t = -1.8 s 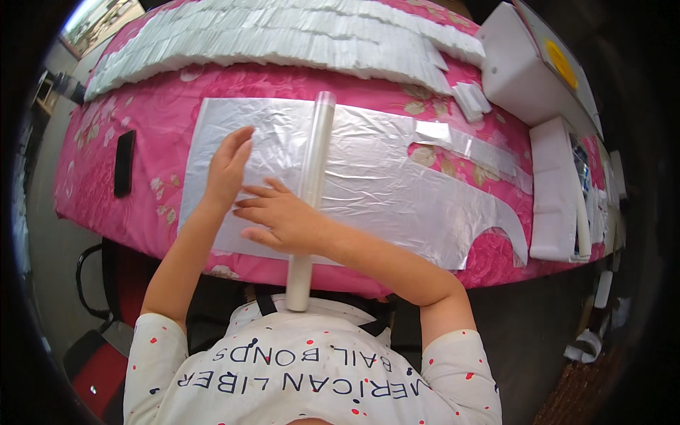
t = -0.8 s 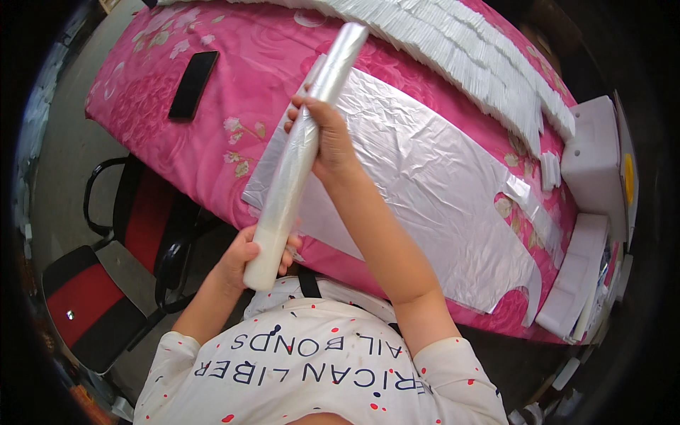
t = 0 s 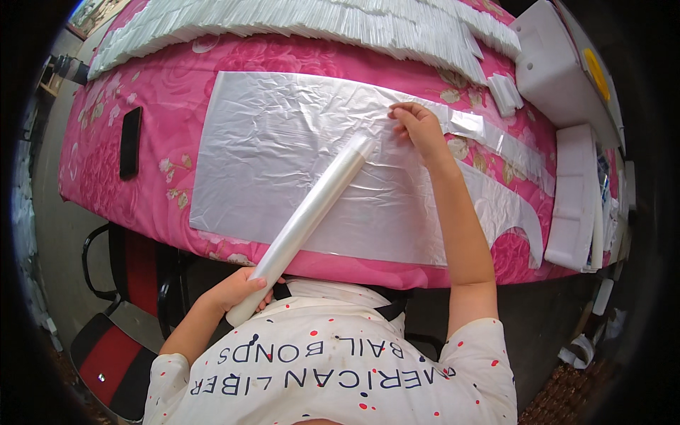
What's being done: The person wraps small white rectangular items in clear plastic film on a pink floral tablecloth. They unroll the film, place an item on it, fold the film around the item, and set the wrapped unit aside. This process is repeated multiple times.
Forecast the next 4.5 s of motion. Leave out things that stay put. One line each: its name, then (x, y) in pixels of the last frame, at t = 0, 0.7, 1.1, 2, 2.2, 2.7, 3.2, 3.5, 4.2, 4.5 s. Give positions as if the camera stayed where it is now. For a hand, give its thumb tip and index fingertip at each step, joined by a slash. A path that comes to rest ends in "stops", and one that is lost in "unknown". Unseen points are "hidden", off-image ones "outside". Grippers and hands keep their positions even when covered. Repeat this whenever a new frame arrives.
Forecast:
white plastic rolling tube: (303, 225) (282, 262) (344, 259) (356, 193) (395, 171) (374, 218) (379, 106) (378, 115) stops
translucent plastic apron: (322, 202) (382, 163) (378, 168) (357, 166) (353, 173) (351, 178) (346, 187) (346, 189) (355, 162) (355, 163)
left hand: (268, 282)/(282, 282) (243, 310)/(256, 305) (266, 278)/(270, 252) (341, 285)/(355, 244) (340, 284)/(355, 245) (339, 283)/(353, 246) (317, 280)/(333, 260) (312, 278)/(323, 268) (327, 203)/(318, 160) (347, 220)/(353, 175)
right hand: (395, 108)/(390, 107) (447, 102)/(446, 103) (432, 100)/(431, 101) (359, 208)/(355, 175) (400, 187)/(399, 158) (385, 231)/(374, 207) (387, 112)/(376, 86) (361, 232)/(339, 212) (361, 196)/(362, 203) (359, 184)/(363, 197)

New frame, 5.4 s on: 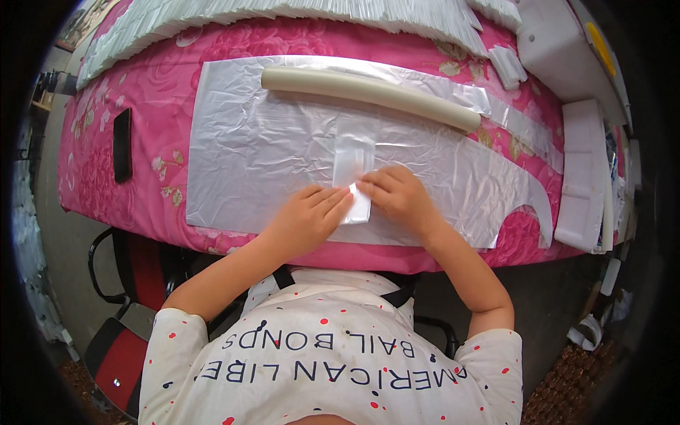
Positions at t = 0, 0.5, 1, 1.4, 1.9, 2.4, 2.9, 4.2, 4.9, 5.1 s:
white plastic rolling tube: (374, 91) (374, 91) (374, 91) (374, 91) (374, 91) (374, 91) (374, 91) (357, 145) (418, 185) (426, 189)
translucent plastic apron: (354, 178) (354, 194) (355, 170) (360, 166) (364, 170) (346, 190) (321, 217) (522, 71) stops
translucent plastic apron: (319, 154) (319, 154) (319, 154) (319, 154) (319, 154) (319, 154) (319, 154) (319, 154) (427, 169) (447, 175)
left hand: (332, 220)/(350, 196) (328, 225)/(349, 205) (342, 181)/(323, 141) (371, 198)/(369, 143) (380, 212)/(360, 142) (266, 268)/(274, 265) (290, 254)/(292, 233) (371, 205)/(376, 156) (420, 257)/(436, 216) (431, 252)/(443, 211)
right hand: (373, 197)/(362, 184) (373, 217)/(367, 207) (371, 178)/(376, 190) (369, 172)/(375, 188) (384, 198)/(395, 196) (279, 224)/(285, 179) (337, 220)/(339, 214) (400, 227)/(401, 197) (533, 212)/(536, 212) (492, 220)/(499, 217)

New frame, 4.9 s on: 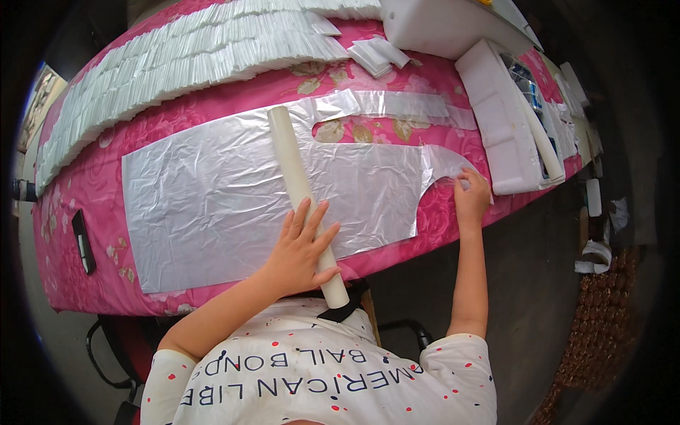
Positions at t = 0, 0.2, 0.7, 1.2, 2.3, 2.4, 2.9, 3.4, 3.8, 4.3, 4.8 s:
translucent plastic apron: (324, 186) (321, 186) (257, 210) (219, 213) (240, 202) (238, 198) (234, 199) (231, 197) (235, 194) (238, 197) (215, 213)
left hand: (337, 269)/(336, 226) (334, 262)/(330, 220) (187, 239)/(192, 239) (209, 248)/(213, 238) (190, 224)/(194, 227) (181, 223)/(184, 225) (199, 211)/(197, 188) (296, 219)/(288, 186) stops
right hand: (457, 180)/(459, 179) (395, 208)/(400, 202) (329, 251)/(335, 214) (235, 277)/(236, 215) (369, 253)/(386, 247) (320, 296)/(344, 283) (320, 291)/(336, 283) (318, 277)/(341, 270) (308, 113)/(303, 132) (497, 82)/(489, 71) (165, 158)/(159, 155)

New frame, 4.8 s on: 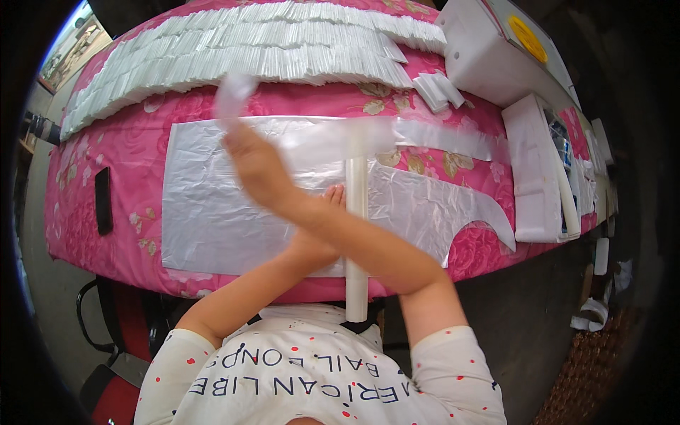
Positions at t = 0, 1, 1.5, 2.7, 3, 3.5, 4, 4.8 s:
white plastic rolling tube: (357, 216) (358, 220) (313, 223) (181, 211) (243, 211) (259, 257) (249, 278) (287, 233)
translucent plastic apron: (266, 207) (271, 192) (310, 199) (184, 182) (248, 182) (270, 228) (294, 204) (301, 202)
left hand: (344, 230)/(342, 195) (327, 140)/(341, 146) (270, 149)/(271, 128) (165, 294)/(217, 273) (230, 262)/(243, 266) (235, 307)/(250, 308) (229, 321)/(244, 320) (264, 248)/(268, 218)
right hand: (230, 140)/(222, 134) (372, 243)/(370, 212) (275, 251)/(268, 214) (166, 175)/(168, 161) (225, 193)/(241, 179) (305, 153)/(303, 157) (328, 133)/(328, 134) (322, 128)/(324, 129)

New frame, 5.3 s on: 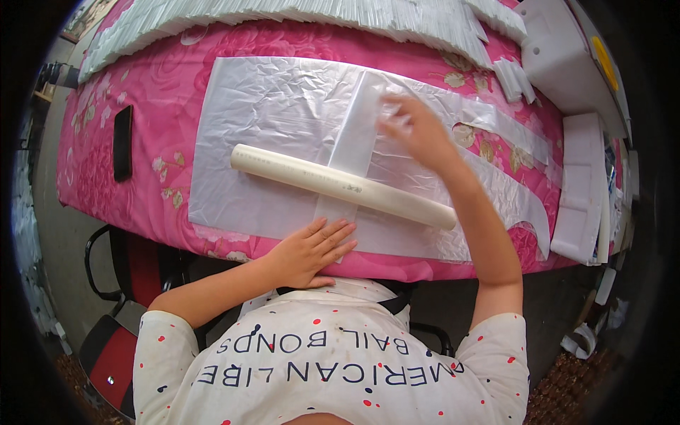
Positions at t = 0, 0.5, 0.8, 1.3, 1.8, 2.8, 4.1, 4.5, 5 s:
white plastic rolling tube: (343, 186) (367, 98) (365, 105) stops
translucent plastic apron: (348, 165) (347, 169) (344, 177) (348, 179) (357, 150) (358, 151) (353, 174) (353, 177) (266, 259)
left hand: (336, 284)/(352, 240) (339, 284)/(353, 244) (317, 269)/(330, 245) (326, 273)/(341, 209) (329, 178)/(329, 148) (337, 177)/(354, 152) (370, 214)/(353, 152) (369, 225)/(352, 157) (265, 275)/(277, 256)
right hand: (377, 125)/(384, 101) (379, 111)/(372, 88) (380, 159)/(359, 135) (357, 214)/(346, 198) (364, 174)/(369, 184) (383, 166)/(356, 145) (361, 182)/(367, 194) (386, 212)/(397, 209) (308, 268)/(302, 237)

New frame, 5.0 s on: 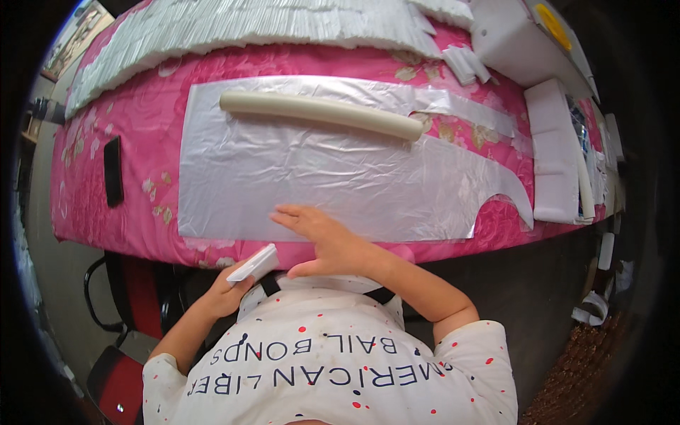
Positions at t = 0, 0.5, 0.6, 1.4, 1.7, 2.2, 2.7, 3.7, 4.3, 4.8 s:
white plastic rolling tube: (323, 112) (323, 112) (323, 112) (322, 113) (318, 150) (385, 179) (387, 180) (377, 179) (385, 181) (383, 182)
translucent plastic apron: (253, 265) (422, 86) (479, 55) (484, 71) stops
translucent plastic apron: (335, 165) (335, 165) (335, 165) (335, 165) (335, 165) (392, 173) (399, 173) (298, 163) (302, 159) (304, 158)
left hand: (253, 279)/(263, 260) (283, 262)/(288, 218) (283, 261)/(288, 219) (302, 250)/(307, 212) (343, 207)/(340, 161) (402, 247)/(409, 208) (401, 244)/(409, 209) (224, 166)/(228, 163) (359, 198)/(372, 165) (366, 207)/(366, 169)
right hand: (288, 262)/(280, 233) (447, 105)/(447, 100) (494, 72)/(496, 70) (402, 139)/(401, 113) (374, 229)/(372, 196) (508, 195)/(511, 186) (505, 194)/(509, 193) (368, 275)/(390, 267) (373, 273)/(391, 271) (381, 170)/(391, 186)

